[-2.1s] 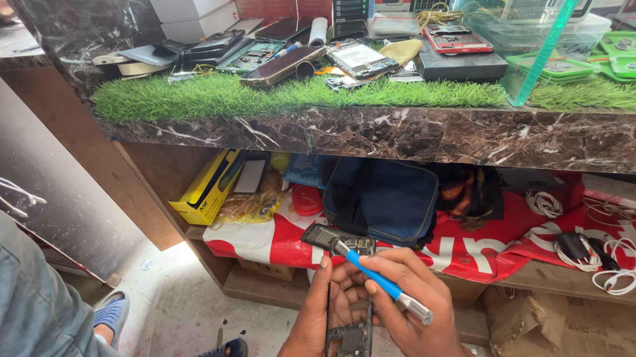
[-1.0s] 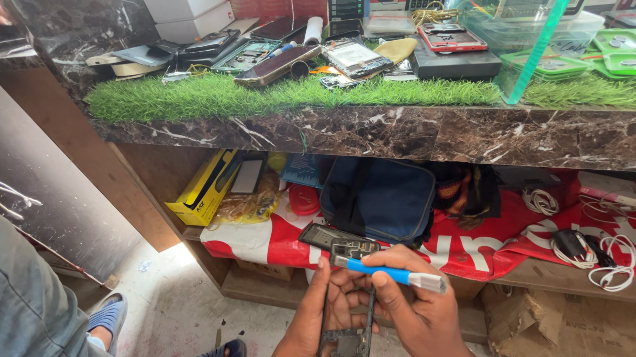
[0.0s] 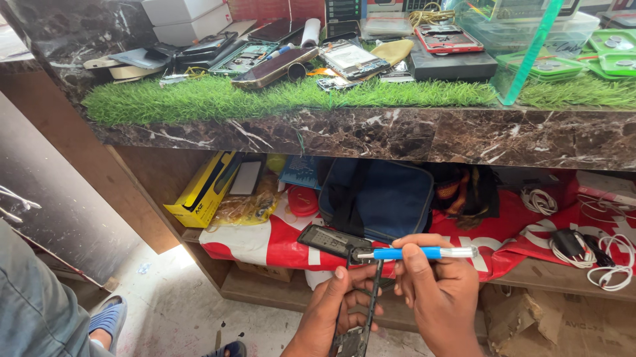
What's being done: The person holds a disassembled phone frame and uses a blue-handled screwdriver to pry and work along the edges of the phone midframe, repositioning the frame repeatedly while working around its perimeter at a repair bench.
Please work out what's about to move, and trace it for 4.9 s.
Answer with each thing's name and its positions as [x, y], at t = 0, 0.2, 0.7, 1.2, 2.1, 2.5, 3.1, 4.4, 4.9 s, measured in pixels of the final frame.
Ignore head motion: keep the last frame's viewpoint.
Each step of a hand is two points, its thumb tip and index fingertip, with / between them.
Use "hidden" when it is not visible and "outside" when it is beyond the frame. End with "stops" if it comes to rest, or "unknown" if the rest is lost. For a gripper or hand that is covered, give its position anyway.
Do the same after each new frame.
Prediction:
black phone midframe: [357, 308] [356, 308] [359, 307] [353, 300] [350, 300] [345, 295] [352, 301] [337, 288] [342, 287]
blue-handled pry tool: [413, 254] [411, 251] [409, 246] [395, 250] [402, 251] [416, 244] [403, 249] [409, 234] [398, 246]
left hand: [338, 266]/[376, 272] [339, 268]/[374, 273] [347, 270]/[378, 275] [339, 268]/[363, 264] [324, 263]/[368, 264] [317, 261]/[364, 256] [331, 266]/[371, 262] [305, 249]/[357, 247] [314, 251]/[359, 248]
right hand: [411, 247]/[398, 247] [413, 249]/[397, 245] [416, 241]/[398, 245] [402, 245]/[382, 249] [402, 248]/[390, 247] [418, 239]/[403, 240] [409, 239]/[396, 254] [414, 233]/[399, 229] [393, 244]/[385, 237]

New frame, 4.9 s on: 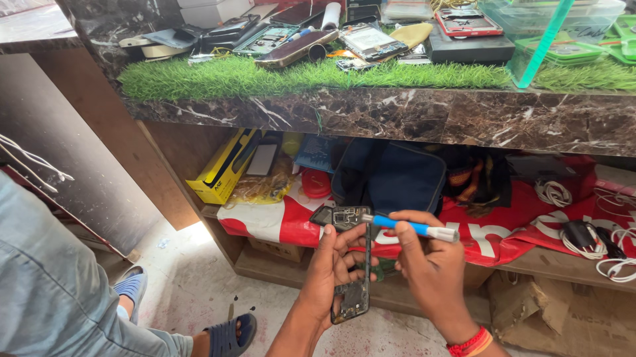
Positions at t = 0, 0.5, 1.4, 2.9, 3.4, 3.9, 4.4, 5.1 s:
blue-handled pry tool: [406, 226] [411, 223] [413, 223] [404, 233] [388, 245] [389, 242] [419, 226] [404, 237]
left hand: [326, 228]/[368, 228] [331, 227]/[365, 227] [338, 229]/[365, 227] [342, 232]/[365, 231] [336, 230]/[359, 226] [337, 228]/[362, 227] [310, 227]/[371, 229] [313, 227]/[376, 231]
right hand: [401, 223]/[394, 218] [405, 225]/[400, 215] [407, 221]/[399, 215] [395, 231]/[392, 227] [377, 240]/[373, 239] [379, 247]/[377, 232] [415, 227]/[407, 215] [391, 240]/[389, 223]

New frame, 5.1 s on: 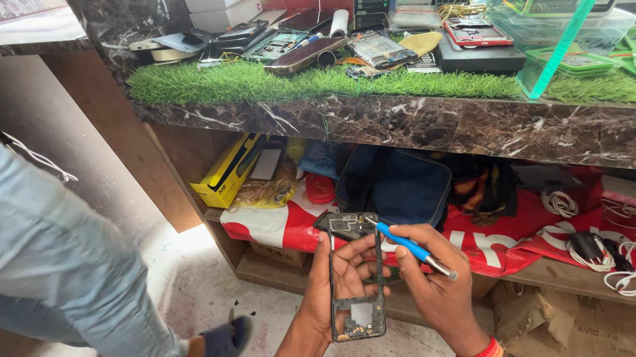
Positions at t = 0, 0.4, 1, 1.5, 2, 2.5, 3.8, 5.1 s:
black phone midframe: [357, 277] [355, 274] [358, 276] [360, 275] [361, 274] [364, 275] [367, 280] [369, 283]
blue-handled pry tool: [410, 246] [427, 229] [416, 232] [411, 233] [417, 229] [420, 222] [423, 228] [418, 230]
left hand: [317, 233]/[381, 238] [320, 236]/[373, 235] [324, 234]/[380, 237] [326, 234]/[381, 236] [327, 235]/[380, 235] [331, 236]/[381, 235] [343, 242]/[388, 244] [355, 243]/[390, 246]
right hand: [397, 248]/[394, 231] [432, 222]/[412, 221] [413, 232]/[401, 224] [405, 231]/[396, 219] [416, 231]/[404, 221] [434, 223]/[415, 214] [431, 226]/[411, 227] [427, 224]/[406, 227]

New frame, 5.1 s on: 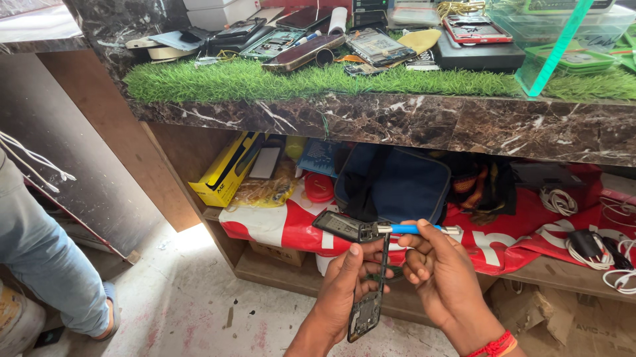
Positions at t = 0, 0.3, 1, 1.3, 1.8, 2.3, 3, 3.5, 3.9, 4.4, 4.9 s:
blue-handled pry tool: [417, 229] [412, 234] [428, 225] [404, 243] [375, 262] [408, 239] [416, 232] [416, 227] [415, 228] [431, 229] [431, 228]
left hand: [354, 242]/[389, 245] [349, 241]/[386, 247] [329, 235]/[387, 242] [329, 236]/[383, 243] [326, 235]/[381, 239] [326, 232]/[379, 242] [332, 234]/[384, 243] [351, 240]/[386, 249] [352, 241]/[389, 250] [335, 236]/[383, 241] [345, 238]/[387, 245]
right hand: [426, 223]/[406, 226] [419, 226]/[402, 235] [428, 223]/[415, 219] [393, 249]/[390, 233] [382, 273]/[361, 242] [402, 243]/[389, 226] [411, 236]/[401, 223] [418, 228]/[405, 223] [421, 224]/[403, 226] [432, 224]/[419, 227] [433, 222]/[419, 222]

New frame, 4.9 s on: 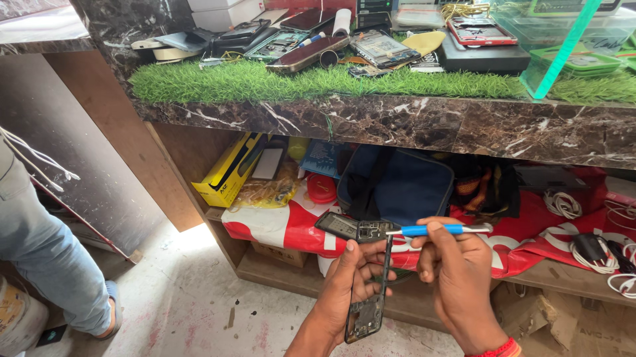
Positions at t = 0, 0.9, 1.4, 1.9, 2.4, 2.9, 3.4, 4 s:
blue-handled pry tool: [434, 230] [434, 230] [432, 230] [423, 233] [431, 230] [423, 229] [428, 234] [404, 247]
left hand: [348, 239]/[390, 247] [345, 240]/[386, 243] [345, 238]/[388, 244] [356, 245]/[391, 246] [361, 247]/[393, 252] [347, 239]/[386, 245] [332, 237]/[376, 237] [340, 238]/[380, 243]
right hand: [436, 224]/[422, 224] [430, 225]/[419, 223] [432, 224]/[421, 224] [426, 225]/[418, 236] [433, 224]/[423, 229] [423, 231]/[411, 228] [419, 232]/[415, 227] [395, 251]/[394, 239]

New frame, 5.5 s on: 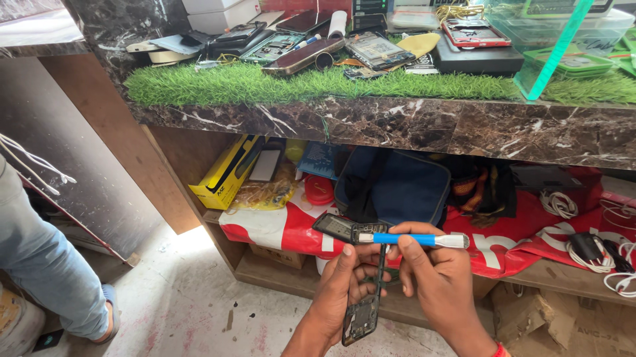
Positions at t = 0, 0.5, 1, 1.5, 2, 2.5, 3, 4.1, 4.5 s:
black phone midframe: [366, 283] [363, 287] [364, 291] [343, 264] [314, 247] [308, 243] [314, 245] [317, 249] [323, 251]
blue-handled pry tool: [409, 240] [463, 223] [461, 221] [436, 230] [392, 264] [374, 278] [375, 278] [366, 279] [371, 272]
left hand: [345, 244]/[382, 250] [329, 241]/[393, 256] [332, 242]/[396, 262] [299, 232]/[355, 221] [272, 226]/[323, 206] [270, 224]/[316, 205] [276, 226]/[321, 205] [279, 227]/[329, 208] [284, 225]/[332, 213]
right hand: [408, 240]/[396, 235] [466, 219]/[452, 213] [465, 216]/[447, 210] [442, 223]/[423, 225] [383, 269]/[378, 257] [364, 284]/[363, 265] [362, 283]/[360, 265] [362, 282]/[352, 272] [366, 277]/[361, 270]

